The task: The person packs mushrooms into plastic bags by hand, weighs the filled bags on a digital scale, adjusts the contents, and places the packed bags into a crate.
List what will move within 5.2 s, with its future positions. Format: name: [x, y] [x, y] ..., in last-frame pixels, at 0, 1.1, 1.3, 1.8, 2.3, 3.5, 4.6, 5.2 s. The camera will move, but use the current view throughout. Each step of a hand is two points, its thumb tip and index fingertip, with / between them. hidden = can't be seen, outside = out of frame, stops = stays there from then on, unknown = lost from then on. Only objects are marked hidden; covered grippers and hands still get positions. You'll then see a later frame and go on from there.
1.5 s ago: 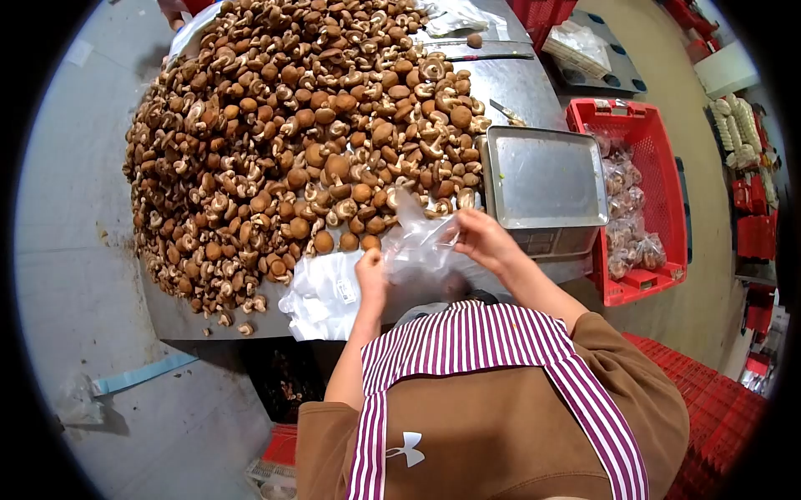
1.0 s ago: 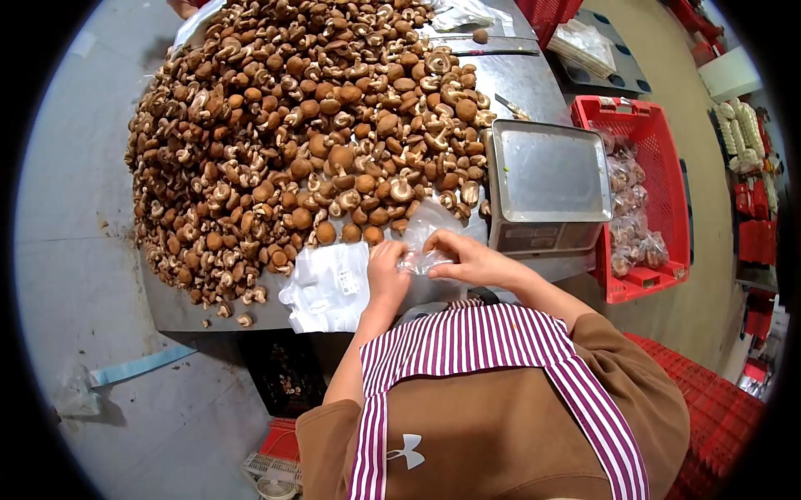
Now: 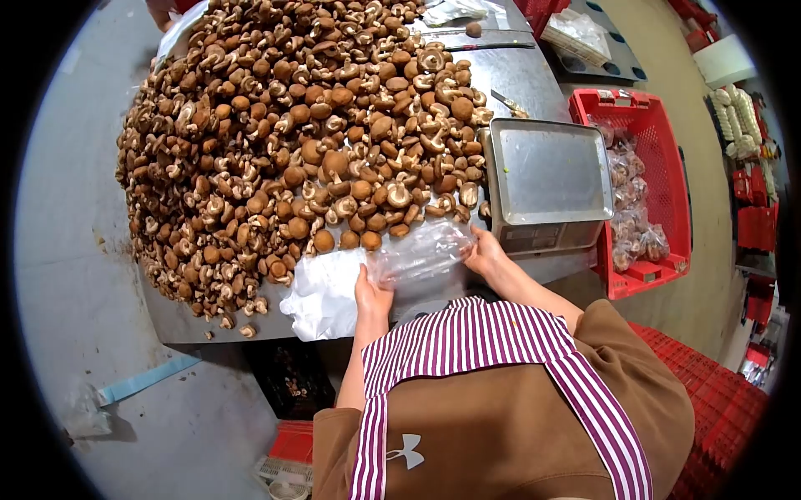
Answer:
clear plastic bag for mushrooms: [419, 254] [384, 189] [384, 186] [410, 224] [418, 232] [419, 248] [430, 242] [430, 241]
brown shiitake mushroom: hidden hidden hidden hidden [460, 285] [461, 272] hidden [405, 250]
left hand: [362, 263]/[379, 254] [336, 163]/[356, 178] [351, 151]/[358, 161] [385, 231]/[384, 218] [361, 253]/[368, 246] [463, 290]/[467, 273] [420, 228]/[418, 214] [395, 240]/[401, 234]
right hand: [470, 225]/[457, 225] [399, 139]/[404, 151] [384, 147]/[397, 138] [439, 219]/[415, 197] [482, 198]/[469, 191] [456, 227]/[439, 222] [469, 225]/[456, 221] [472, 216]/[460, 211]

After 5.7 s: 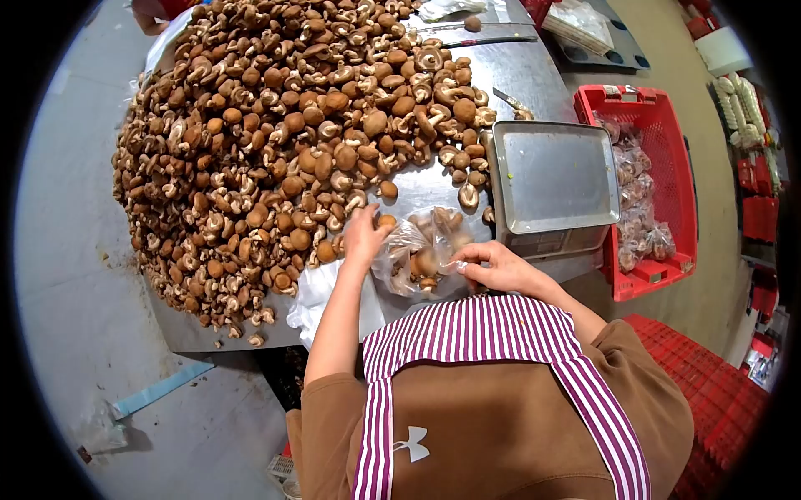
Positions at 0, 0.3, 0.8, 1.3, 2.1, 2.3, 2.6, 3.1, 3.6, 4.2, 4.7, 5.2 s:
clear plastic bag for mushrooms: [419, 255] [419, 245] [423, 250] [426, 252] [415, 261] [415, 267] [416, 275] [430, 257] [589, 201] [591, 187] [586, 179] [568, 185]
small brown shiitake mushroom: [387, 222] [383, 215] [381, 218] [378, 222] [351, 327] [325, 382] hidden hidden hidden hidden hidden hidden
round brown shiitake mushroom: [388, 190] [388, 190] [385, 191] [364, 197] hidden hidden hidden hidden hidden hidden hidden hidden
left hand: [385, 225]/[376, 206] [389, 216]/[381, 198] [391, 206]/[385, 180] [377, 211]/[363, 186] [333, 317]/[341, 315] [310, 382]/[315, 379] [277, 383]/[273, 375] [416, 275]/[404, 260] [484, 232]/[488, 231] [543, 198]/[524, 179] [548, 184]/[551, 178] [513, 188]/[520, 174]
right hand: [462, 268]/[453, 269] [462, 222]/[452, 221] [465, 217]/[452, 213] [474, 220]/[462, 215] [462, 208]/[452, 194] [462, 206]/[450, 194] [446, 249]/[448, 206] [459, 235]/[458, 240] [676, 185]/[662, 186] [637, 198]/[630, 193] [628, 199]/[621, 195] [617, 220]/[610, 220]

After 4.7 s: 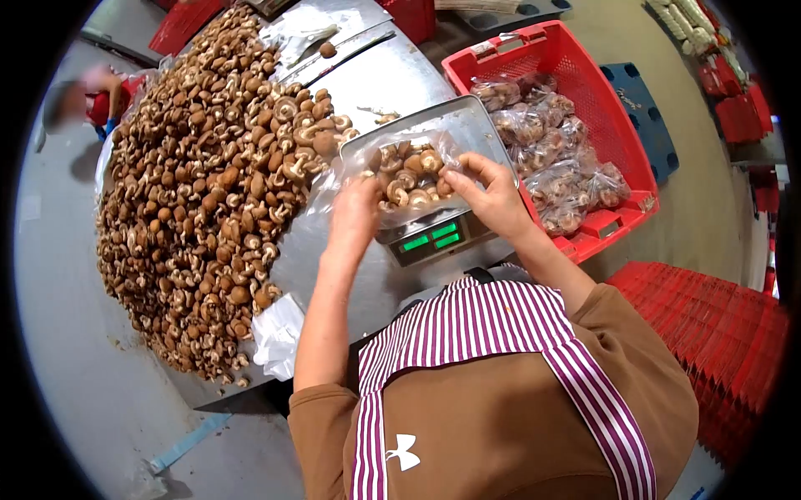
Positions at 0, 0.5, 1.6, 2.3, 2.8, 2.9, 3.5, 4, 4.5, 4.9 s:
clear plastic bag for mushrooms: [403, 174] [400, 185] [384, 190] [377, 194] [362, 199] [363, 200] [369, 194] [392, 190] [369, 199] [383, 191]
shiitake mushroom with pale underside: hidden hidden hidden [244, 252] [244, 252] [243, 247] [235, 212] hidden hidden hidden
left hand: [375, 193]/[379, 185] [365, 204]/[368, 188] [349, 199]/[351, 177] [261, 430]/[265, 422] [252, 258]/[245, 251] [252, 243]/[241, 236] [251, 211]/[237, 199] [384, 201]/[382, 170] [340, 221]/[294, 206] [323, 216]/[325, 212]
right hand: [449, 175]/[447, 173] [448, 204]/[445, 206] [446, 195]/[438, 196] [439, 196]/[442, 186] [423, 202]/[422, 192] [424, 205]/[422, 195] [421, 207]/[423, 201] [464, 187]/[461, 183] [399, 209]/[422, 147] [465, 173]/[470, 162]

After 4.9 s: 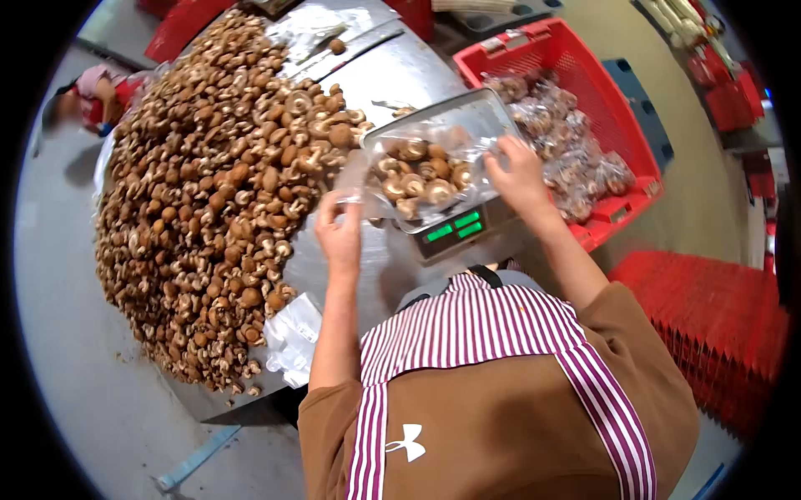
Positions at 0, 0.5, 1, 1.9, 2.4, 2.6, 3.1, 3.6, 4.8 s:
clear plastic bag for mushrooms: [419, 172] [430, 174] [427, 181] [452, 174] [488, 186] [499, 188] [438, 166] [462, 179] [591, 146]
left hand: [353, 201]/[354, 197] [387, 212]/[387, 193] [356, 193]/[340, 180] [380, 227]/[366, 220] [455, 171]/[456, 154] [467, 179]/[471, 166] [366, 150]/[370, 156] [375, 145]/[390, 144] [495, 178]/[499, 172]
right hand: [495, 156]/[498, 146] [503, 136]/[491, 126] [480, 158]/[468, 149] [501, 162]/[489, 155] [462, 161]/[448, 145] [458, 150]/[443, 155] [461, 206]/[462, 201] [458, 164]/[454, 162] [600, 138]/[594, 133]

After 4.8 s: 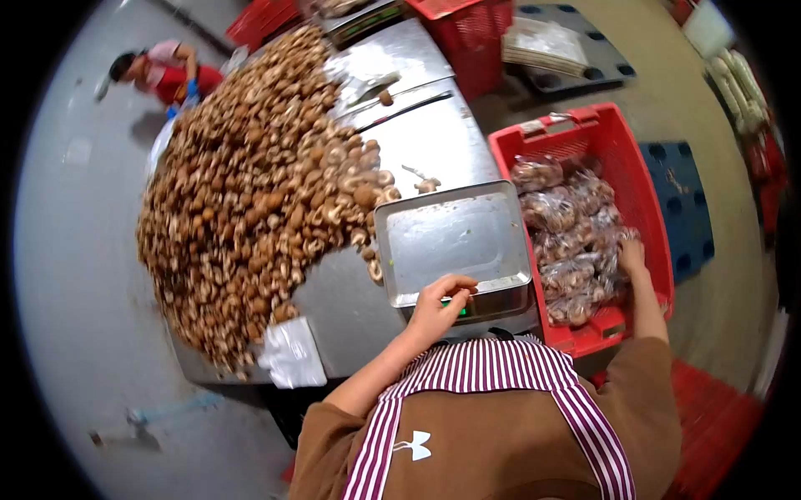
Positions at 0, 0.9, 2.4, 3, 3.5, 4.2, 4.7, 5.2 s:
clear plastic bag for mushrooms: hidden [290, 356] [319, 327] [376, 305] [375, 293] [342, 307] [333, 337] [345, 313]
left hand: [466, 291]/[473, 285] [290, 354]/[292, 355] [295, 315]/[320, 303] [331, 299]/[348, 295] [354, 306]/[355, 311] [337, 316]/[336, 321] [326, 328]/[321, 314] [320, 335]/[321, 332]
right hand: [623, 245]/[619, 238] [319, 332]/[313, 329] [324, 335]/[320, 318] [412, 315]/[409, 291] [421, 284]/[417, 269] [359, 295]/[359, 297] [319, 329]/[323, 323] [362, 281]/[361, 283]

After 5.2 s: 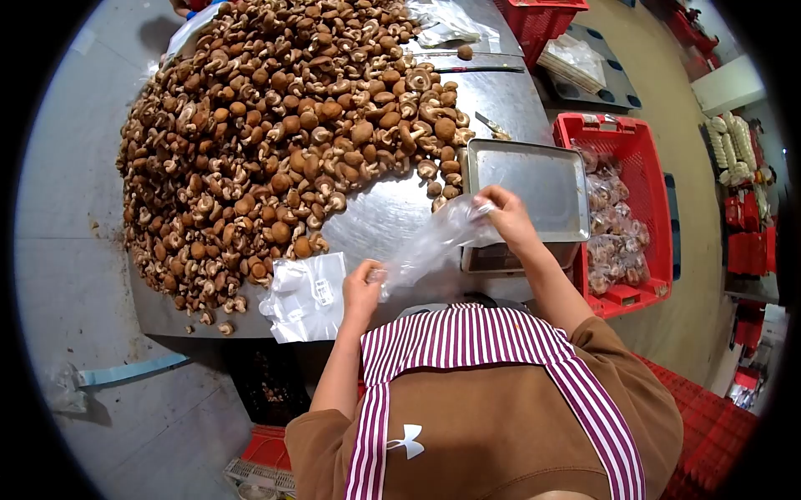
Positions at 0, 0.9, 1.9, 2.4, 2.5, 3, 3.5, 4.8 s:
clear plastic bag for mushrooms: [433, 240] [368, 172] [361, 163] [376, 204] [377, 206] [380, 222] [503, 182] [550, 191]
left hand: [379, 269]/[379, 267] [304, 164]/[321, 163] [346, 152]/[350, 146] [329, 231]/[335, 236] [328, 229]/[337, 234] [324, 250]/[334, 246] [409, 199]/[429, 191] [477, 195]/[478, 190]
right hand: [477, 201]/[473, 204] [416, 112]/[412, 138] [365, 160]/[365, 136] [419, 204]/[414, 187] [417, 203]/[417, 190] [418, 203]/[422, 198] [591, 164]/[582, 162] [586, 222]/[592, 211]

